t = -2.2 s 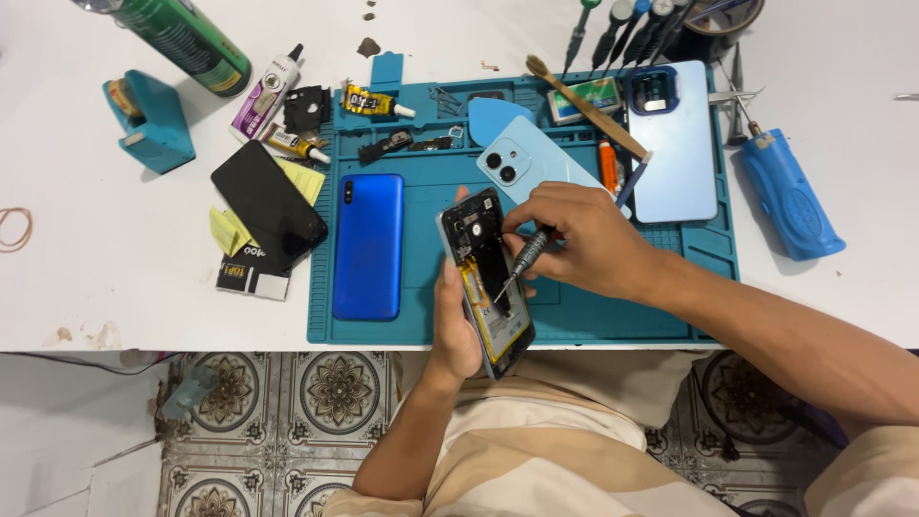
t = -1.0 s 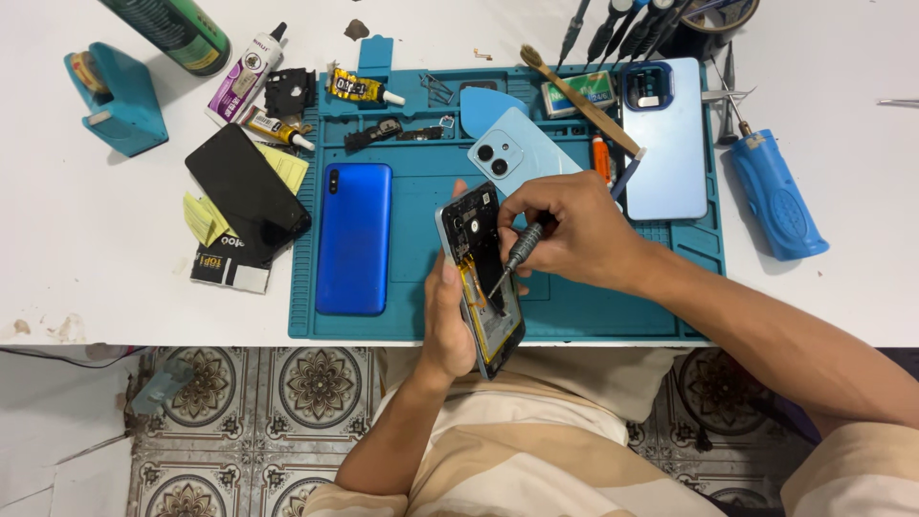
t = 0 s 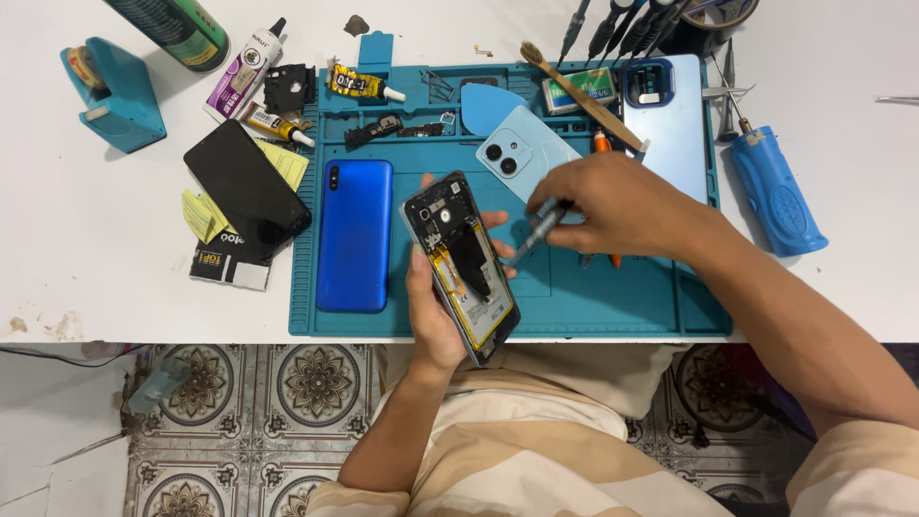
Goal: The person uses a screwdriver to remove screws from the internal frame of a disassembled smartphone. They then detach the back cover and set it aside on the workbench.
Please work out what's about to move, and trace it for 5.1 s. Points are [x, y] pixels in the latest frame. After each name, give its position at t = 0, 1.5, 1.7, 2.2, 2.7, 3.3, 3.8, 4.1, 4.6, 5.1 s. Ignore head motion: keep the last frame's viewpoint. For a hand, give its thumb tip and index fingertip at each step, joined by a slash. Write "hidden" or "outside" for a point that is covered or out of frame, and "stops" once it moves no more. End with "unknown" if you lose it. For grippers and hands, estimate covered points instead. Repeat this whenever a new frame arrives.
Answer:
gray precision screwdriver: [541, 227] [535, 231] [534, 233] [529, 226] [526, 221] [525, 221] [551, 195] [556, 195] stops
left hand: [411, 249]/[432, 180] [429, 251]/[441, 181] [434, 262]/[470, 207] [428, 253]/[484, 228] [423, 248]/[480, 222] [424, 247]/[439, 191] [425, 247]/[426, 182] [427, 249]/[426, 184] [431, 241]/[439, 184] [431, 243]/[438, 185]
right hand: [551, 237]/[536, 211] [536, 252]/[529, 225] [537, 251]/[534, 224] [537, 257]/[533, 178] [539, 243]/[535, 167] [547, 234]/[535, 158] [563, 213]/[567, 185] [565, 213]/[573, 192] [567, 214]/[578, 189] [570, 212]/[579, 185]

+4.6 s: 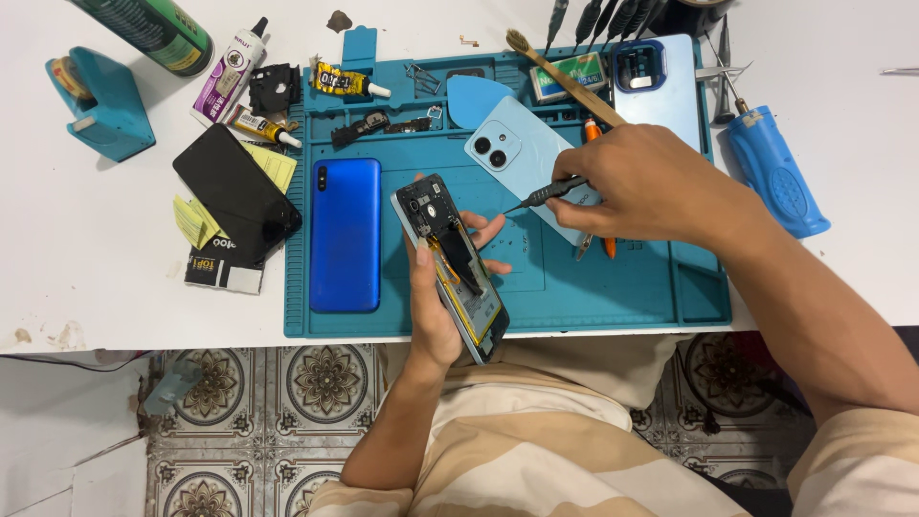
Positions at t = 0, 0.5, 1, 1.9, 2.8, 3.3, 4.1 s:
gray precision screwdriver: [551, 191] [554, 191] [539, 172] [535, 187] [535, 174] stops
left hand: [417, 245]/[425, 184] [417, 247]/[424, 186] [398, 241]/[475, 200] [407, 242]/[485, 214] [416, 243]/[478, 214] [411, 242]/[471, 204] [409, 243]/[459, 193]
right hand: [558, 210]/[569, 184] [560, 209]/[569, 180] [547, 194]/[552, 162] [532, 207]/[538, 176] [538, 208]/[544, 130] [541, 193]/[543, 161] [535, 196]/[539, 167]

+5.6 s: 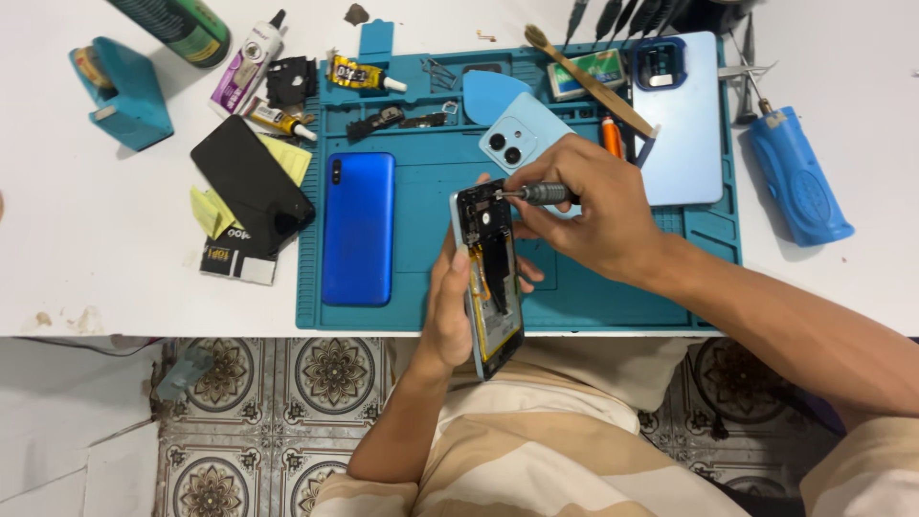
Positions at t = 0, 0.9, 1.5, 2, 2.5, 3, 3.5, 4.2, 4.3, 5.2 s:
opened smartphone with exposed internals: [488, 279] [486, 278] [491, 284] [493, 283] [491, 281] [449, 273] [446, 278] [452, 277] [452, 277] [471, 277]
gray precision screwdriver: [544, 192] [527, 203] [532, 192] [528, 181] [542, 148] [519, 195] [532, 167] [525, 184] [525, 190] [535, 188]
left hand: [459, 250]/[483, 181] [458, 253]/[479, 184] [467, 255]/[488, 185] [469, 255]/[500, 198] [464, 251]/[481, 183] [388, 244]/[432, 177] [389, 231]/[476, 199] [401, 239]/[464, 179] [404, 241]/[460, 176] [444, 241]/[465, 181]
right hand: [514, 204]/[519, 189] [515, 217]/[522, 195] [511, 218]/[534, 197] [511, 217]/[529, 190] [528, 217]/[547, 185] [536, 225]/[552, 202] [553, 177]/[578, 179] [531, 204]/[532, 175] [531, 207]/[530, 179] [535, 202]/[543, 185]

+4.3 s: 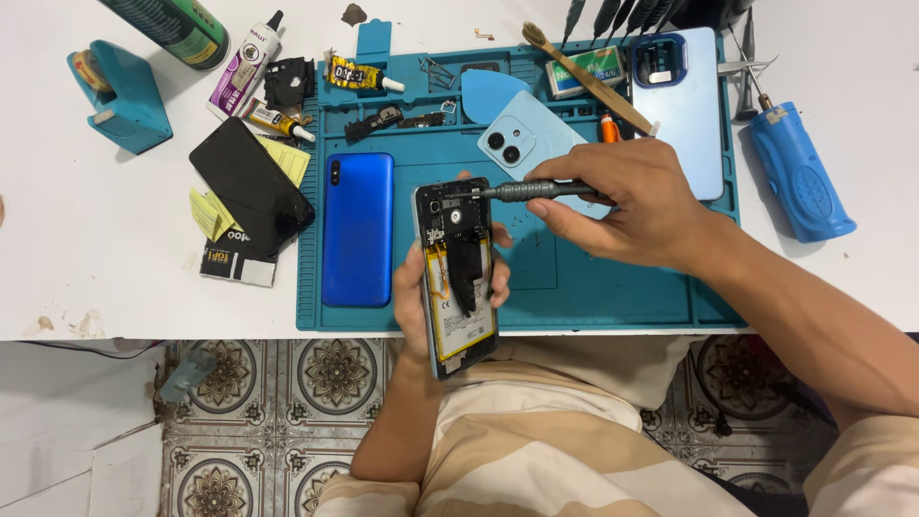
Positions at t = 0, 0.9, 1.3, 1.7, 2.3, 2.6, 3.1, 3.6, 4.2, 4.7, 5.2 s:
opened smartphone with exposed internals: [457, 277] [476, 277] [473, 278] [476, 278] [488, 280] [482, 278] [478, 275] [478, 275] [514, 288] [522, 282] [527, 277]
gray precision screwdriver: [528, 190] [544, 188] [552, 180] [559, 183] [574, 189] [575, 183] [573, 175] [573, 169] [612, 113] [600, 84] [597, 83]
left hand: [408, 242]/[463, 177] [449, 242]/[468, 182] [446, 243]/[457, 182] [455, 242]/[466, 188] [468, 236]/[487, 188] [456, 239]/[469, 185] [450, 235]/[464, 182] [447, 233]/[463, 182] [519, 267]/[499, 187] [545, 265]/[501, 185] [551, 258]/[499, 182]
right hand: [535, 207]/[533, 179] [539, 201]/[547, 184] [542, 214]/[545, 137] [545, 210]/[552, 158] [560, 205]/[553, 181] [558, 207]/[564, 133] [551, 207]/[565, 132] [550, 196]/[565, 166] [536, 204]/[595, 187] [552, 187]/[607, 163] [556, 188]/[605, 159]

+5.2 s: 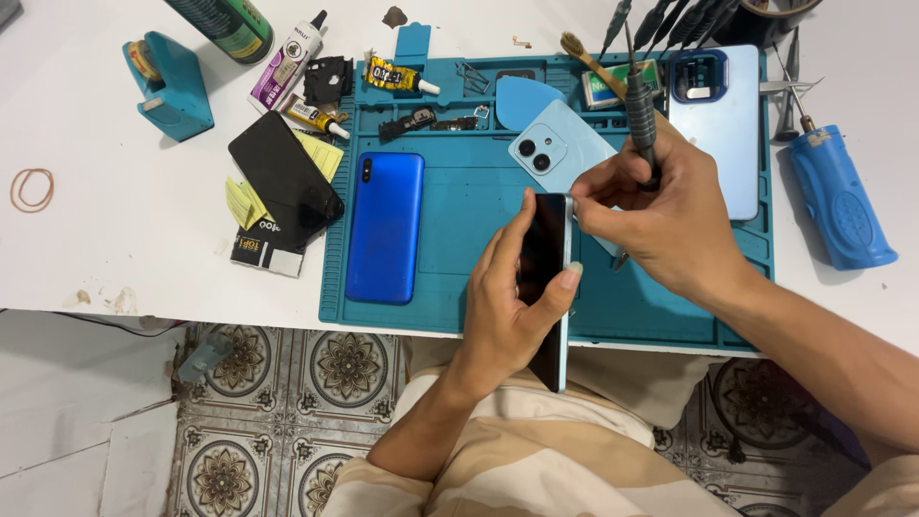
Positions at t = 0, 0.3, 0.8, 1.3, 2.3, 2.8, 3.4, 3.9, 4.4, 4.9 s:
opened smartphone with exposed internals: [549, 290] [550, 291] [547, 290] [543, 289] [452, 275] [456, 276] [449, 279] [493, 269] stops
gray precision screwdriver: [640, 112] [642, 108] [634, 109] [632, 166] [537, 217] [553, 155] [517, 198] stops
light blue phone back cover with gray inside: [566, 154] [566, 154] [566, 154] [566, 154] [566, 154] [566, 154] [566, 154] [668, 117] [648, 105] [682, 162]
left hand: [575, 273]/[527, 193] [575, 274]/[527, 194] [569, 274]/[527, 195] [556, 267]/[534, 192] [396, 241]/[455, 199] [398, 237]/[466, 191] [392, 267]/[442, 213] [456, 243]/[461, 219] [434, 241]/[469, 212] [421, 235]/[468, 210]
right hand: [585, 203]/[636, 178] [585, 203]/[637, 177] [580, 202]/[629, 176] [573, 218]/[636, 199] [559, 244]/[576, 218] [586, 163]/[595, 154] [582, 182]/[599, 135] [665, 93]/[692, 105] [653, 144]/[689, 153] [653, 133]/[700, 76]

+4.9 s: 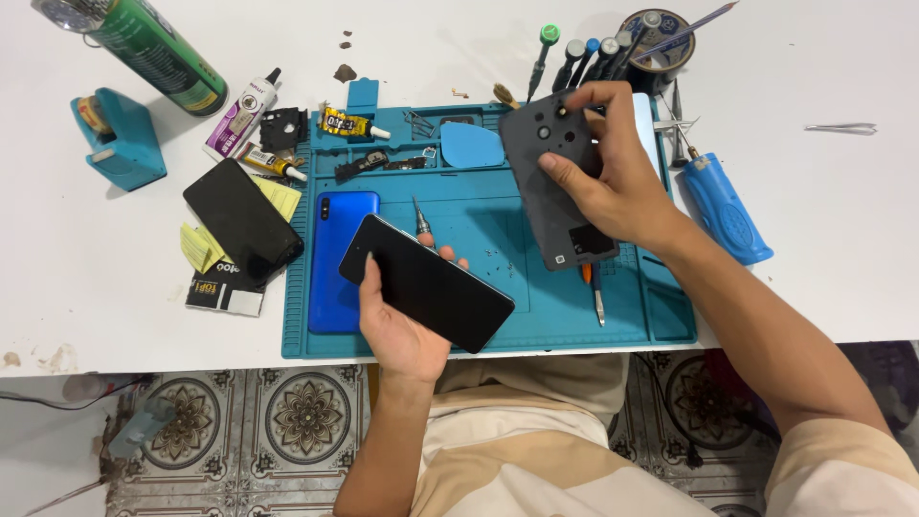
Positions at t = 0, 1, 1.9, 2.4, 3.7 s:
opened smartphone with exposed internals: [427, 283] [499, 312] [487, 281] stops
light blue phone back cover with gray inside: [560, 181] [572, 268] [580, 256] [584, 254] [602, 268]
left hand: [364, 261]/[405, 235] [474, 280]/[482, 267] [493, 273]/[455, 243] [499, 267]/[464, 234] [501, 265]/[466, 241]
right hand: [548, 163]/[577, 119] [532, 286]/[530, 282] [539, 279]/[527, 267] [541, 274]/[541, 272] [536, 265]/[521, 272]

